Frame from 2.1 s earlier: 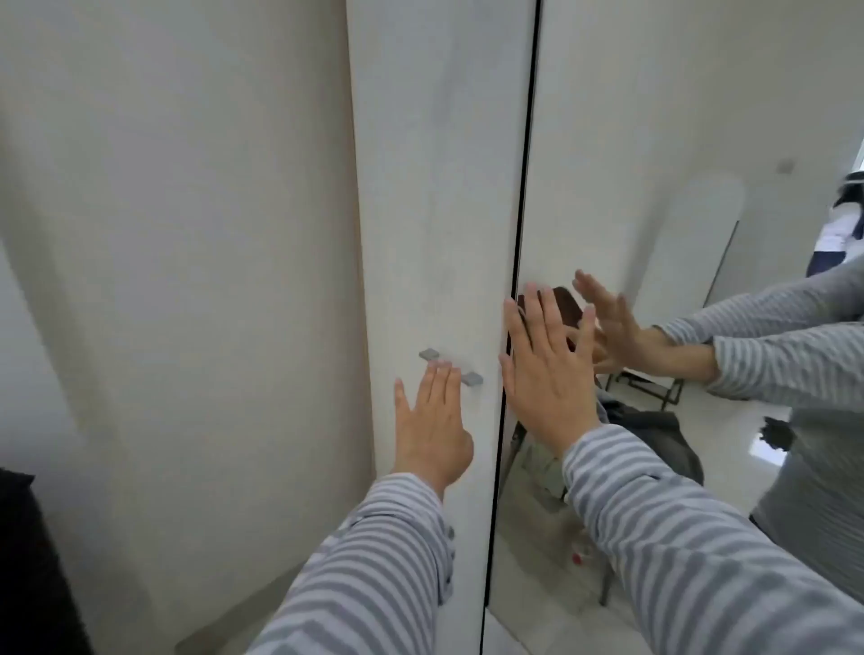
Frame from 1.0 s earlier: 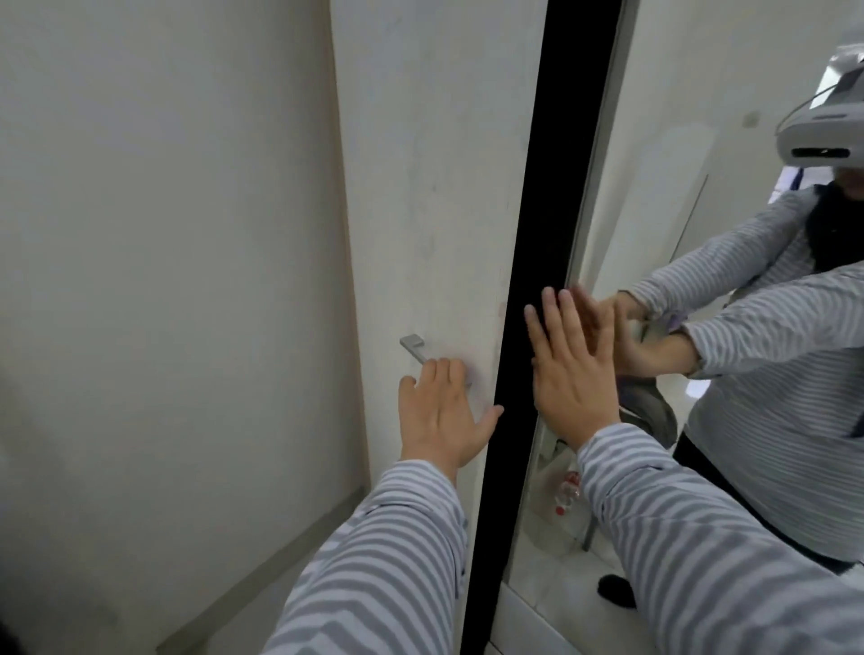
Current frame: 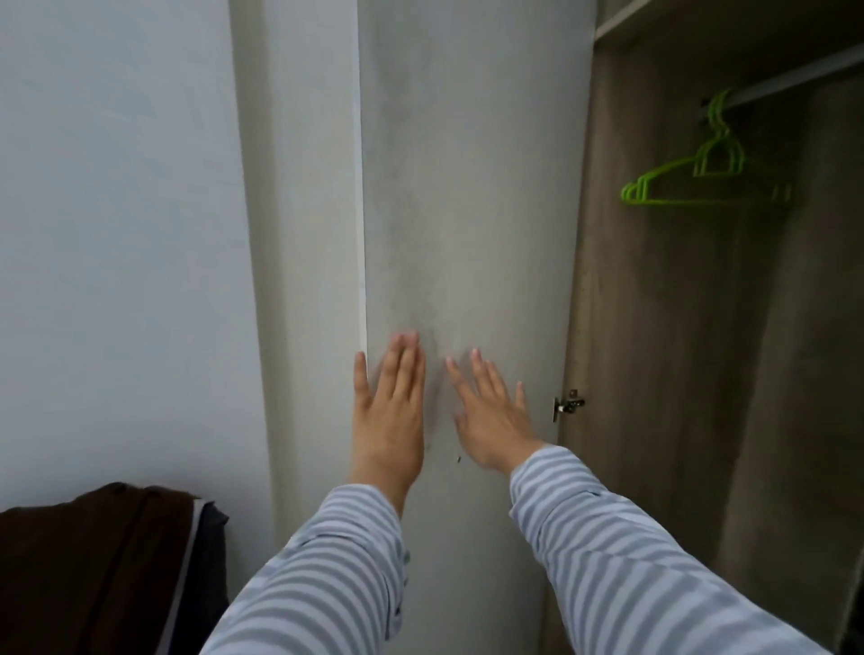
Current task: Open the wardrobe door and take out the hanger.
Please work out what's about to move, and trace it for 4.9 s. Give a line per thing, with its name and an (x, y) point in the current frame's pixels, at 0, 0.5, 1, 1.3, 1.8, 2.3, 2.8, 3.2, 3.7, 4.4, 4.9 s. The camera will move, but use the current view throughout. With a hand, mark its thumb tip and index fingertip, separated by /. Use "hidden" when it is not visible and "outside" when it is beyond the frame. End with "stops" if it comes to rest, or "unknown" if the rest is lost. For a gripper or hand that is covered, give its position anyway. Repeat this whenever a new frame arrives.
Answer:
white wardrobe door: (466, 297) (440, 268) (445, 256) (446, 262) (421, 260) (351, 511) stops
green plastic hanger: (705, 173) (705, 173) (705, 173) (705, 173) (705, 173) (705, 173) (703, 169) (712, 168) (717, 166) (714, 213) (670, 292)
green plastic hanger: (721, 174) (721, 174) (721, 174) (721, 174) (721, 174) (721, 174) (722, 171) (731, 172) outside (842, 149) outside
left hand: (415, 410)/(415, 340) (448, 357)/(437, 299) (446, 333)/(436, 282) (445, 345)/(438, 286) (491, 320)/(498, 283) (628, 188)/(622, 173) (656, 172)/(672, 193) (662, 180)/(670, 201) (667, 184)/(673, 198) (661, 231)/(668, 246) (631, 311)/(634, 333)
right hand: (460, 407)/(451, 352) (455, 350)/(472, 289) (478, 336)/(473, 284) (481, 336)/(474, 285) (563, 310)/(542, 275) (687, 205)/(690, 196) (692, 169)/(676, 208) (697, 186)/(697, 202) (835, 155)/(843, 171) (830, 178)/(854, 179) (703, 283)/(712, 295)

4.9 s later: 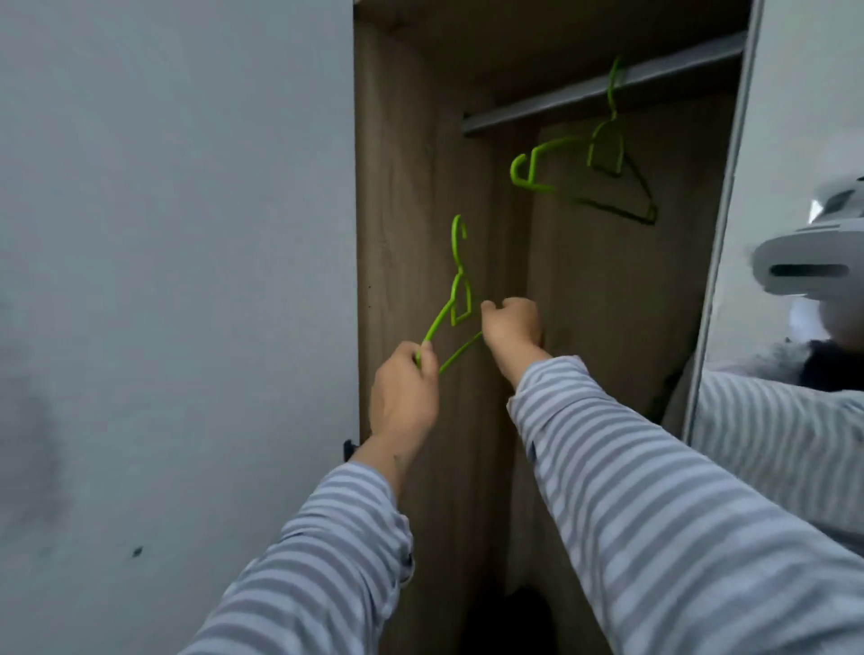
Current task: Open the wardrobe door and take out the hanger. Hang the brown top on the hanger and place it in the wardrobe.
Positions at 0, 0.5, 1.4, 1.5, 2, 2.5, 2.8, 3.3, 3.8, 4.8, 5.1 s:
green plastic hanger: (458, 311) (268, 500) hidden hidden hidden hidden hidden hidden hidden hidden hidden
left hand: (423, 340)/(429, 366) (255, 600)/outside unknown
right hand: (488, 301)/(496, 314) (309, 458)/(303, 462) unknown

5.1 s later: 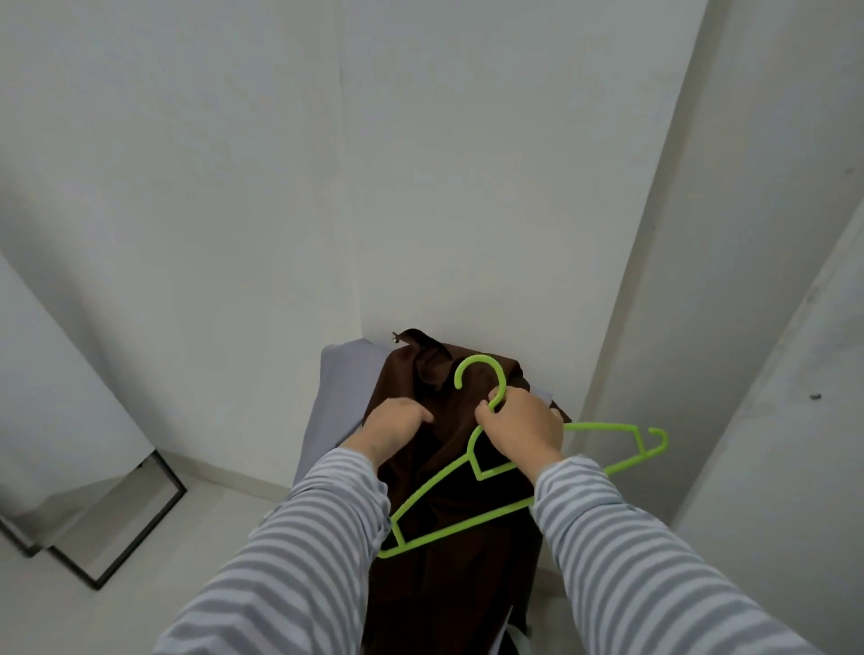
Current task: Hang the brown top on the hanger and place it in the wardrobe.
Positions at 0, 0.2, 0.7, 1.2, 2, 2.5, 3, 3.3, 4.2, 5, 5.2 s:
green plastic hanger: (502, 465) (516, 476) (548, 492) (569, 488) outside outside outside hidden hidden hidden outside
brown top: (445, 500) (460, 490) (493, 468) (510, 468) hidden hidden hidden hidden hidden hidden hidden
left hand: (416, 418)/(433, 419) (428, 365)/(426, 393) (464, 381)/(465, 352) (465, 336)/(464, 344) (619, 367)/(621, 375) outside unknown
right hand: (487, 396)/(492, 419) (495, 407)/(496, 420) (519, 425)/(521, 428) (543, 416)/(550, 431) (819, 490)/(830, 528) outside outside unknown

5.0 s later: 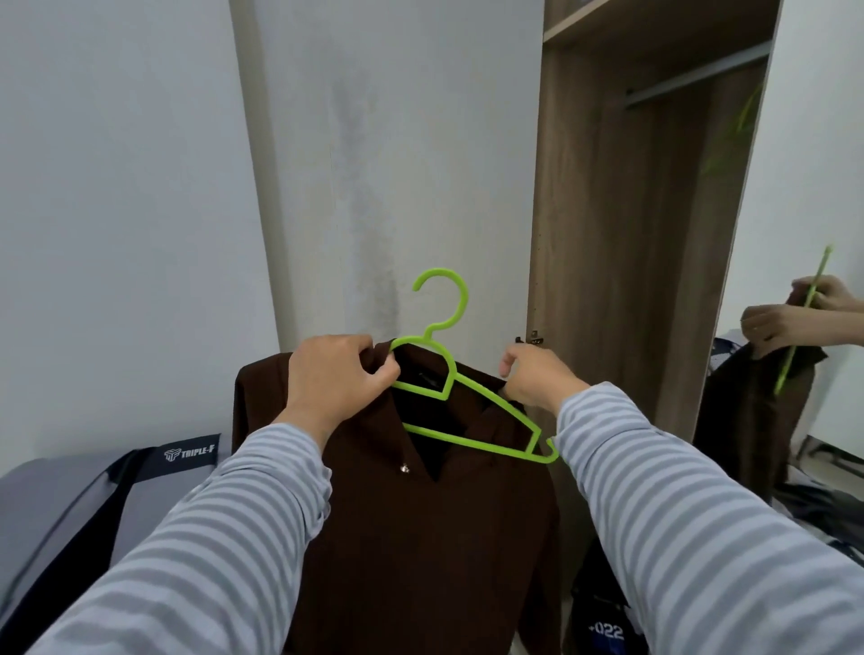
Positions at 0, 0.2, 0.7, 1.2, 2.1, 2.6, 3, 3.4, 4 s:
green plastic hanger: (423, 385) (407, 382) (378, 363) (355, 346) (341, 342) (378, 321) (418, 323) (474, 323) (570, 287)
brown top: (412, 527) (414, 526) (421, 502) (413, 488) (369, 473) (385, 474) (430, 469) (495, 469) (586, 419)
left hand: (390, 355)/(351, 374) (375, 351)/(338, 377) (343, 344)/(331, 370) (321, 340)/(316, 374) (304, 320)/(293, 339) (345, 296)/(334, 315) (384, 308)/(379, 309) (422, 317)/(428, 307) (530, 280)/(542, 266)
right hand: (514, 383)/(505, 375) (527, 406)/(525, 417) (504, 370)/(495, 368) (513, 315)/(503, 335) (480, 367)/(495, 350) (438, 344)/(435, 335) (476, 311)/(481, 315) (528, 309)/(537, 306) (622, 274)/(631, 272)

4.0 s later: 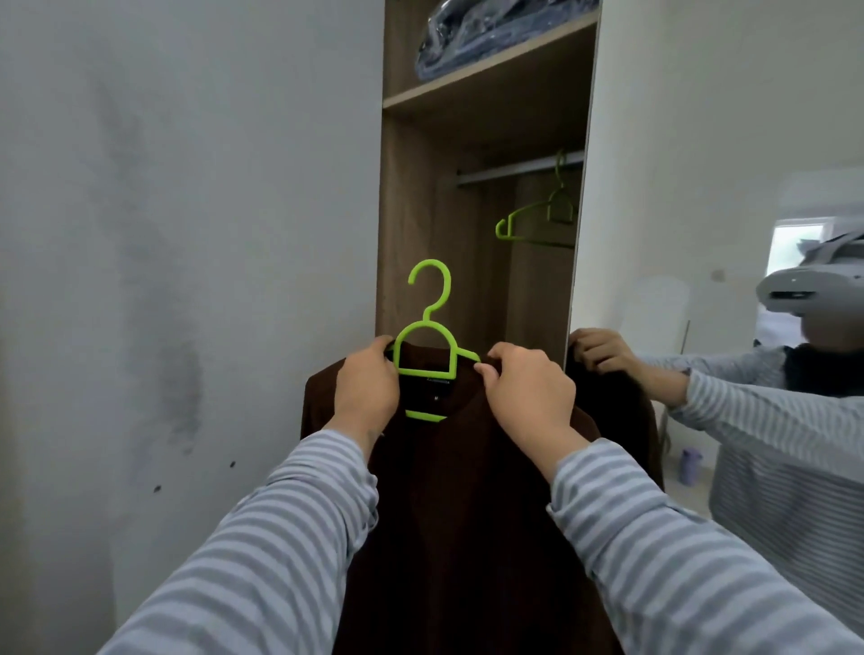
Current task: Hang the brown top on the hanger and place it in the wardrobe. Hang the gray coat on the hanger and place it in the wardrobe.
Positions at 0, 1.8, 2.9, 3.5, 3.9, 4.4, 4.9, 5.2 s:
green plastic hanger: (427, 365) (556, 209) (560, 198) (563, 193) (563, 193) (563, 193) hidden hidden
green plastic hanger: (555, 216) (527, 217) (487, 197) (446, 234) (415, 285) (356, 381) outside hidden
brown top: (452, 520) (515, 329) (507, 317) (521, 312) stops
left hand: (382, 355)/(394, 337) (514, 223)/(499, 205) (470, 202)/(477, 209) (432, 238)/(440, 242) (404, 290)/(409, 297) (325, 390)/(327, 398) outside outside
right hand: (482, 353)/(488, 349) (528, 232)/(543, 230) (528, 228)/(554, 211) (485, 262)/(495, 224) (459, 305)/(459, 273) (345, 346)/(351, 361) (149, 562)/(131, 572) outside

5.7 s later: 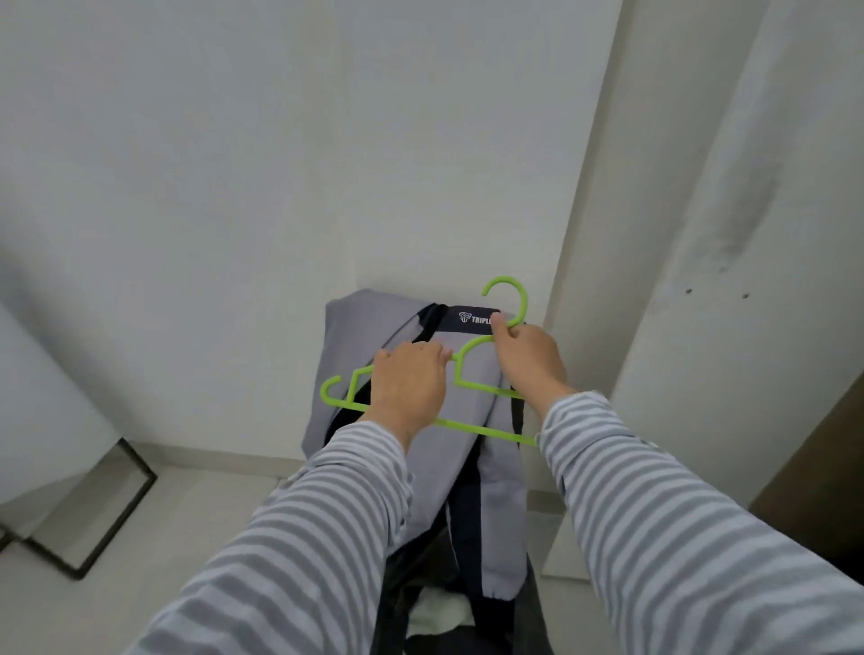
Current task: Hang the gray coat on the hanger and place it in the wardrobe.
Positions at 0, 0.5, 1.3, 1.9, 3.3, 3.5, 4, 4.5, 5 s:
green plastic hanger: (479, 382) (485, 349) (474, 325) (442, 296) (449, 215) (494, 216) (563, 112) (467, 122) (462, 113)
gray coat with dark panels: (432, 446) (451, 399) (435, 377) (381, 363) (346, 308) (379, 315) (447, 307) (446, 332) (487, 315)
left hand: (441, 343)/(435, 359) (432, 305)/(437, 303) (383, 272)/(378, 253) (298, 236)/(304, 250) (409, 165)/(396, 115) (438, 150)/(415, 146) (497, 69)/(465, 67) (406, 94)/(367, 107) (401, 89)/(371, 93)
right hand: (498, 311)/(499, 355) (492, 303)/(495, 329) (481, 280)/(487, 307) (452, 239)/(457, 276) (449, 101)/(446, 125) (471, 116)/(475, 129) (521, 281)/(555, 266) (659, 209)/(634, 238) (773, 12)/(773, 66)

